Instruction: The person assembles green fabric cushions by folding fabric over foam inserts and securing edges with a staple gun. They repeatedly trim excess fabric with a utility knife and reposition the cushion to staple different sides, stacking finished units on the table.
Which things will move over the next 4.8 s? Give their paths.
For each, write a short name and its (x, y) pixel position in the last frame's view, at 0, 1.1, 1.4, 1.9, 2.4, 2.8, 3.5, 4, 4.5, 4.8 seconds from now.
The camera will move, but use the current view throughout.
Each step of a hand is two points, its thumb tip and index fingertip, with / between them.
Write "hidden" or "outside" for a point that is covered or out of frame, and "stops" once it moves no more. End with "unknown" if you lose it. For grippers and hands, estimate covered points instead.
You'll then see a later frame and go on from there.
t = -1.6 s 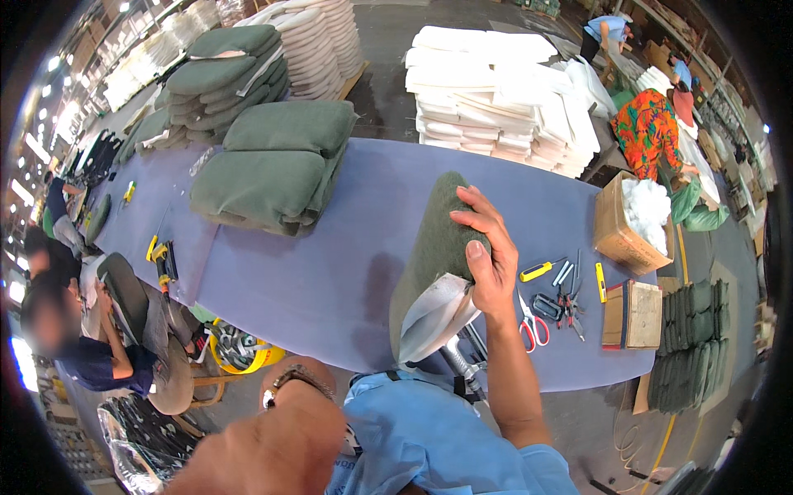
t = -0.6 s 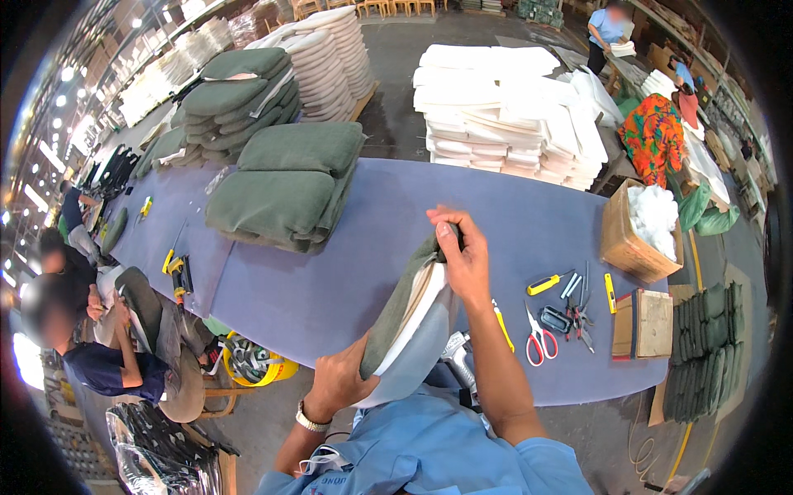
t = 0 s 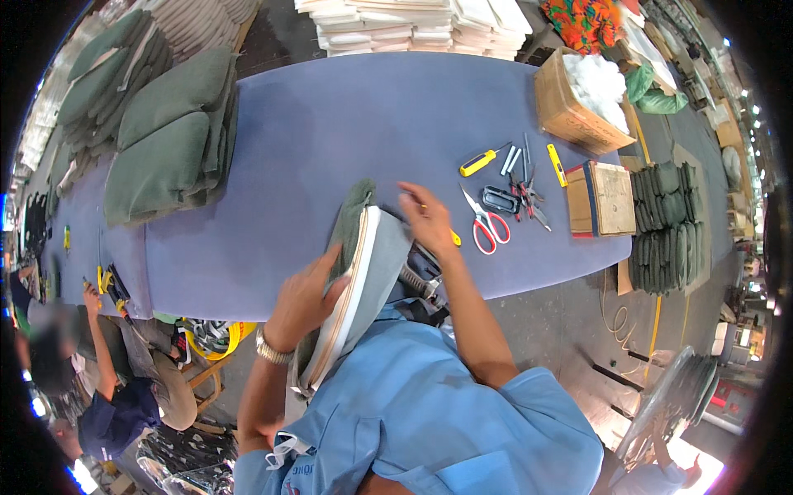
large yellow utility knife: (455, 238) (423, 218) (403, 232) (386, 238) (384, 236) (378, 239) (388, 242) (379, 242) stops
left hand: (346, 282)/(336, 247) (350, 212)/(350, 198) (355, 206)/(354, 199) (352, 201)/(348, 201) (353, 203)/(349, 203) (354, 200)/(348, 204) (350, 215)/(347, 215) stops
right hand: (403, 198)/(402, 184) (397, 219)/(392, 222) (368, 230)/(369, 226) (360, 235)/(365, 228) stops

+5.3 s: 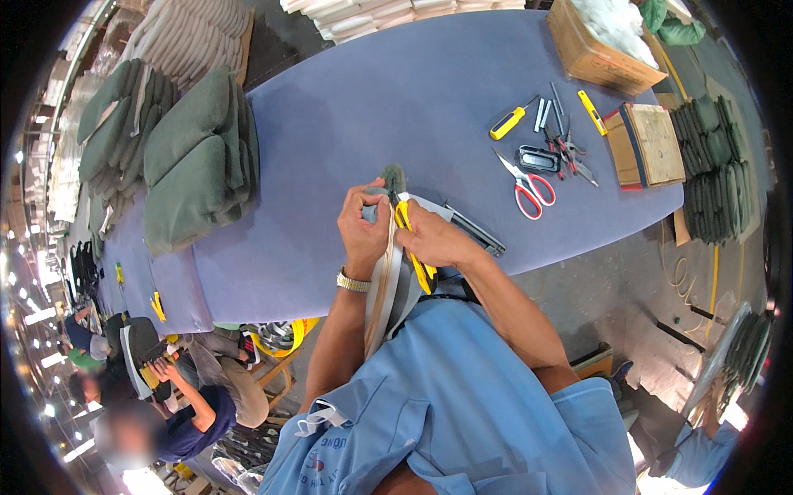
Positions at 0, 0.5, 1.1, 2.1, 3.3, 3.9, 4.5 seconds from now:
green fabric cushion with white lining: (392, 262) (386, 264) (385, 264) (391, 256) (406, 279) (403, 278) (382, 259)
large yellow utility knife: (410, 238) (404, 242) (411, 230) (449, 219) (487, 174) stops
left hand: (384, 196)/(381, 199) (376, 199)/(371, 201) (375, 202)/(372, 202) (360, 206)/(362, 209) (328, 327)/(327, 329) (282, 286)/(270, 274) (368, 190)/(371, 180)
right hand: (398, 233)/(407, 220) (392, 236)/(406, 223) (401, 231)/(408, 213) (436, 218)/(444, 205) (415, 171)/(412, 167) (421, 157)/(411, 146) (399, 189)/(400, 170)

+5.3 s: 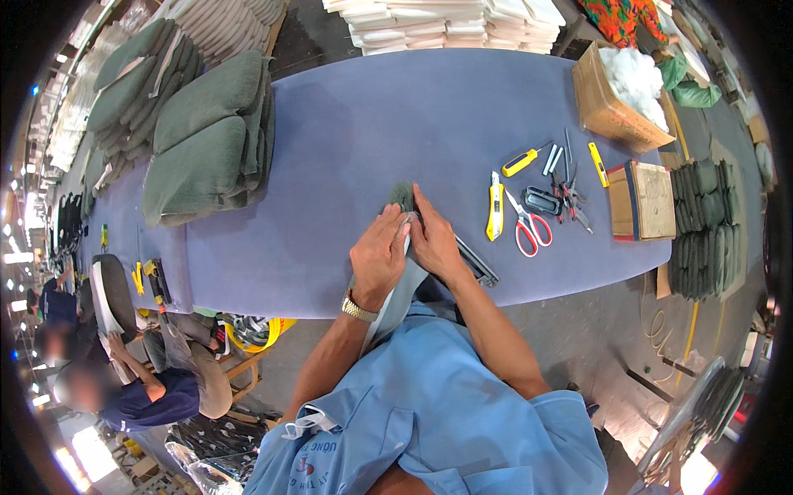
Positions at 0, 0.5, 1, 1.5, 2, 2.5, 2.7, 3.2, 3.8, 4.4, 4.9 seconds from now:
green fabric cushion with white lining: (399, 266) (404, 264) (379, 265) (372, 265) (288, 228) (343, 281) (356, 276) (357, 282) (356, 281) (346, 241) (358, 223)
left hand: (404, 225)/(402, 212) (414, 230)/(413, 215) (377, 218)/(362, 196) (382, 256)/(345, 217) (251, 244)/(247, 240) (285, 310)/(287, 301) (299, 327)/(302, 317) (293, 321)/(301, 312) (308, 360)/(309, 353) (304, 304)/(316, 300) (338, 285)/(345, 276)
right hand: (410, 217)/(417, 186) (414, 219)/(419, 188) (412, 234)/(407, 232) (405, 226)/(395, 225) (412, 237)/(408, 230) (436, 273)/(438, 261) (454, 254)/(455, 250) (438, 250)/(439, 242) (421, 272)/(435, 233) (407, 206)/(413, 187) (385, 246)/(394, 257)

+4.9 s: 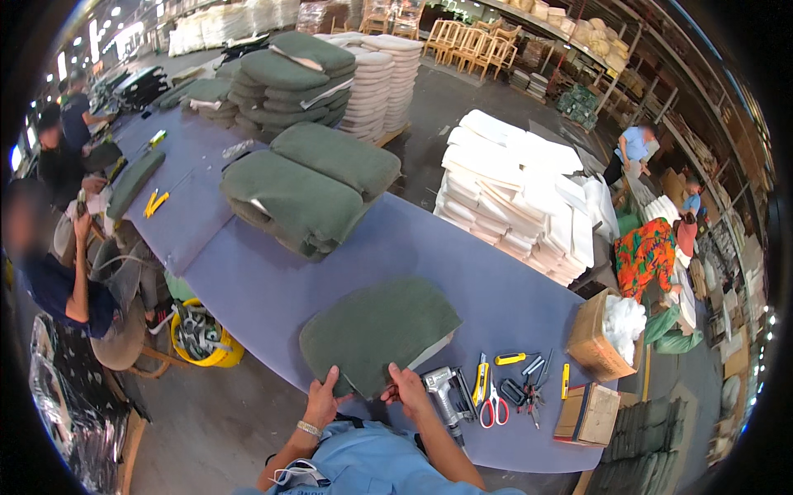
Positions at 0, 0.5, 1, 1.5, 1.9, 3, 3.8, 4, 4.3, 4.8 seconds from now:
green fabric cushion with white lining: (378, 337) (370, 338) (372, 330) (371, 335) (373, 334) (370, 330) (365, 320) (363, 315) (363, 301) (370, 305)
left hand: (333, 369)/(336, 367) (328, 362)/(342, 371) (327, 375)/(338, 384) (351, 392)/(329, 360) (350, 392)/(325, 359) (340, 386)/(319, 357) (330, 377)/(320, 351) (324, 369)/(306, 345) (314, 353)/(301, 339) (314, 356)/(305, 341)
right hand: (389, 365)/(386, 376) (373, 371)/(373, 394) (344, 356)/(357, 372) (345, 364)/(362, 381) (348, 369)/(368, 382) (338, 362)/(354, 377) (333, 356)/(351, 368) (325, 353)/(339, 361) (320, 355)/(326, 359) (334, 363)/(338, 366)

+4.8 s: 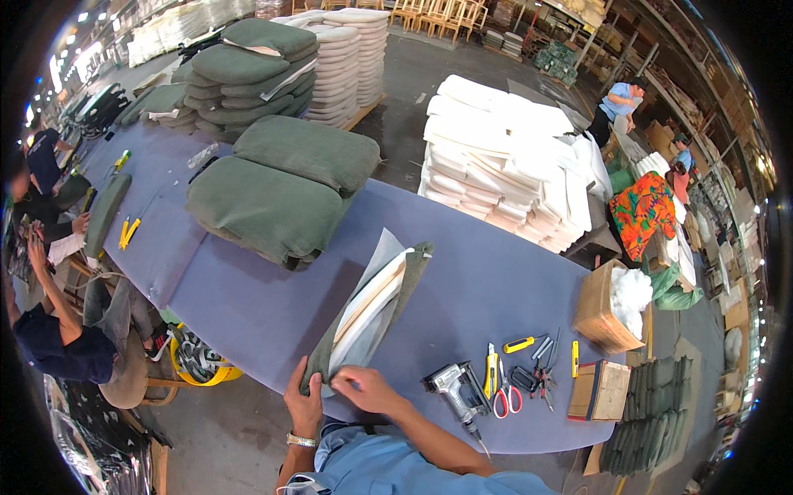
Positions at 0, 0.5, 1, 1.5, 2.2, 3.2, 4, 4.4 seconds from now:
green fabric cushion with white lining: (368, 312) (370, 321) (376, 329) (373, 334) (377, 338) (377, 331) (385, 336) (383, 338)
silver pneumatic staple gun: (457, 391) (457, 389) (457, 383) (379, 393) (374, 402) (395, 400) (451, 388) (451, 388)
left hand: (318, 376)/(305, 359) (327, 380)/(308, 361) (337, 378)/(314, 359) (345, 382)/(320, 361) (345, 397)/(325, 365) (351, 394)/(329, 361) (367, 405)/(350, 373) (369, 405)/(355, 374)
right hand: (340, 381)/(344, 382) (438, 412)/(452, 392) (456, 392)/(466, 376) (382, 413)/(386, 401) (381, 423)/(373, 398) (393, 412)/(399, 397) (443, 289)/(455, 293) (434, 281)/(455, 287)

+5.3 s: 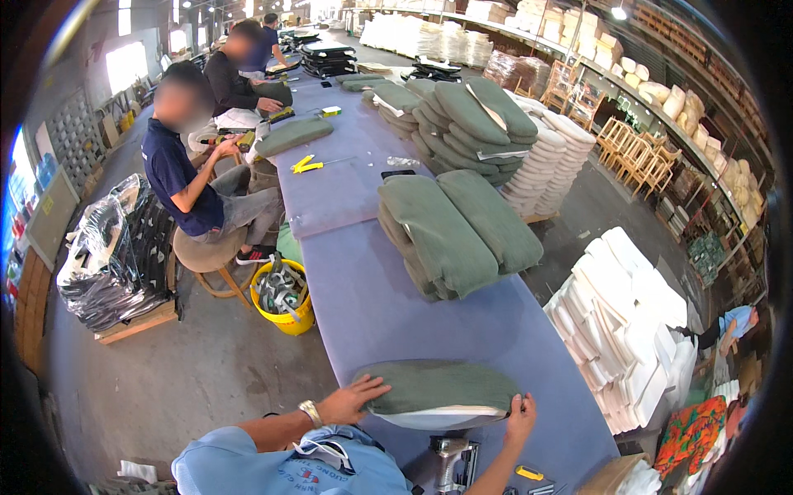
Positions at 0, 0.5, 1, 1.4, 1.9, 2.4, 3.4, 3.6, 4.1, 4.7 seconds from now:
green fabric cushion with white lining: (436, 394) (396, 424) (427, 426) (430, 425) (430, 426) (433, 425) (393, 407) (398, 408) stops
left hand: (364, 415)/(389, 387) (280, 414)/(309, 390) (398, 443)/(443, 423) (403, 440)/(455, 431) (404, 439)/(456, 437) (409, 435)/(453, 437) (469, 418)/(478, 404) stops
right hand: (517, 399)/(513, 408) (455, 441)/(453, 453) (447, 441)/(446, 452) (447, 445)/(443, 455) (445, 449)/(436, 458) (444, 446)/(436, 450) (464, 420)/(455, 416) (465, 420)/(457, 418) (451, 451)/(461, 449) (445, 467)/(468, 458)

